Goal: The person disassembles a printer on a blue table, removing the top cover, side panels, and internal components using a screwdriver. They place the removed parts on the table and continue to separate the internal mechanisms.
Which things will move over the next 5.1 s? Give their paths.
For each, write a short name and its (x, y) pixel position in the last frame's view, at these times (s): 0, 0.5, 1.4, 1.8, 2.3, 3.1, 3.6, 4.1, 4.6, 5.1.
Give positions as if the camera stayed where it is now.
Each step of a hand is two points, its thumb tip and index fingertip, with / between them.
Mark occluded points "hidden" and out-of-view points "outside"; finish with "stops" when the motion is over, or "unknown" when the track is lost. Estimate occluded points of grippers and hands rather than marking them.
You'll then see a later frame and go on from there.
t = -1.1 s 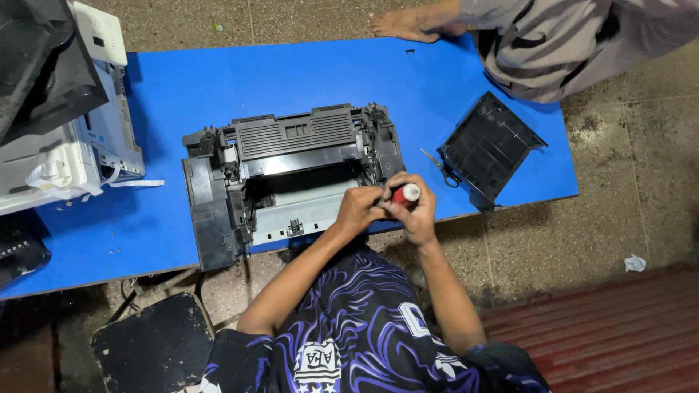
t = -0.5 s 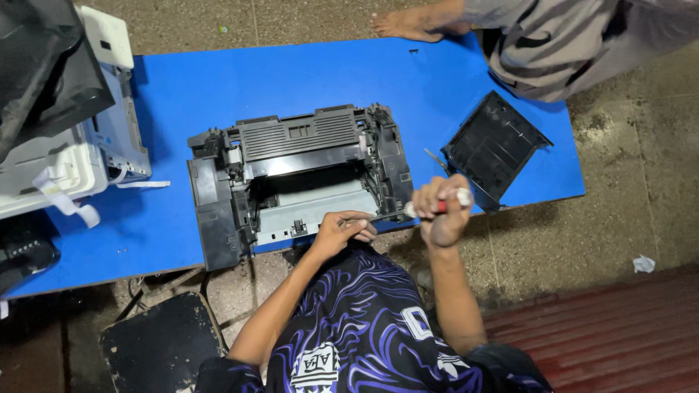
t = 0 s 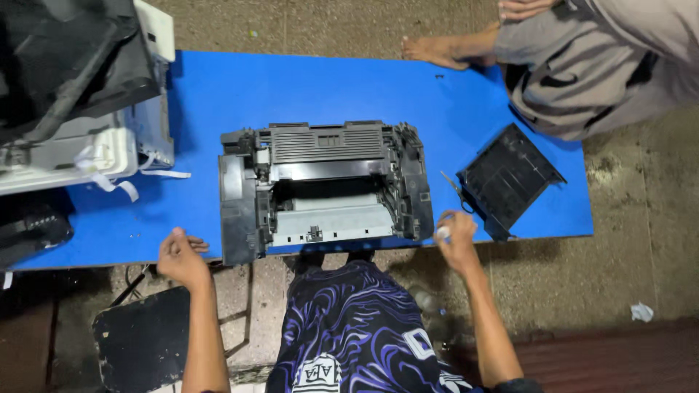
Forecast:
red-handled screwdriver: (444, 231) hidden hidden hidden hidden (446, 208) stops
black printer cover with side panels: (327, 152) (327, 152) (329, 151) (329, 152) (331, 145) (332, 131) (343, 150) (338, 127) (209, 179) outside
left hand: (175, 225)/(183, 228) (198, 213)/(190, 216) (247, 221)/(233, 194) (247, 222)/(228, 191) (240, 218)/(217, 184) (243, 218)/(232, 191) (248, 232)/(230, 199) (216, 251)/(190, 207) (165, 372)/(144, 330) outside
right hand: (436, 236)/(440, 226) (428, 214)/(433, 199) (410, 215)/(433, 179) (410, 216)/(433, 180) (414, 218)/(436, 180) (433, 195)/(455, 148) (432, 230)/(465, 195) (439, 220)/(490, 188) (377, 217)/(394, 154) (250, 257)/(223, 190)

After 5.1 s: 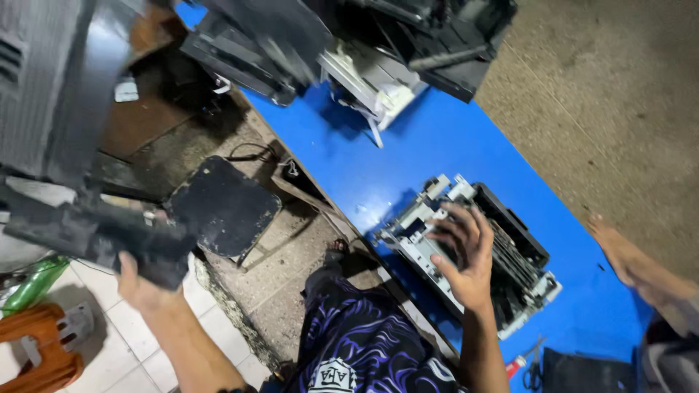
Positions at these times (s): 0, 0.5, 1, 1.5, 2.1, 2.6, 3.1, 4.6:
black printer cover with side panels: (38, 93) outside outside (252, 20) (271, 76) stops
left hand: (126, 255)/(122, 219) (152, 55)/(156, 46) (256, 35)/(253, 31) (279, 48)/(259, 55) (280, 80)/(237, 84) (444, 255)/(447, 229) (450, 292)/(443, 276) (446, 272)/(437, 266)
right hand: (431, 257)/(474, 206) (423, 260)/(450, 222) (420, 275)/(436, 243) (422, 287)/(437, 267) (445, 321)/(466, 308) (484, 313)/(516, 318) (513, 311)/(524, 299) (532, 291)/(550, 282)

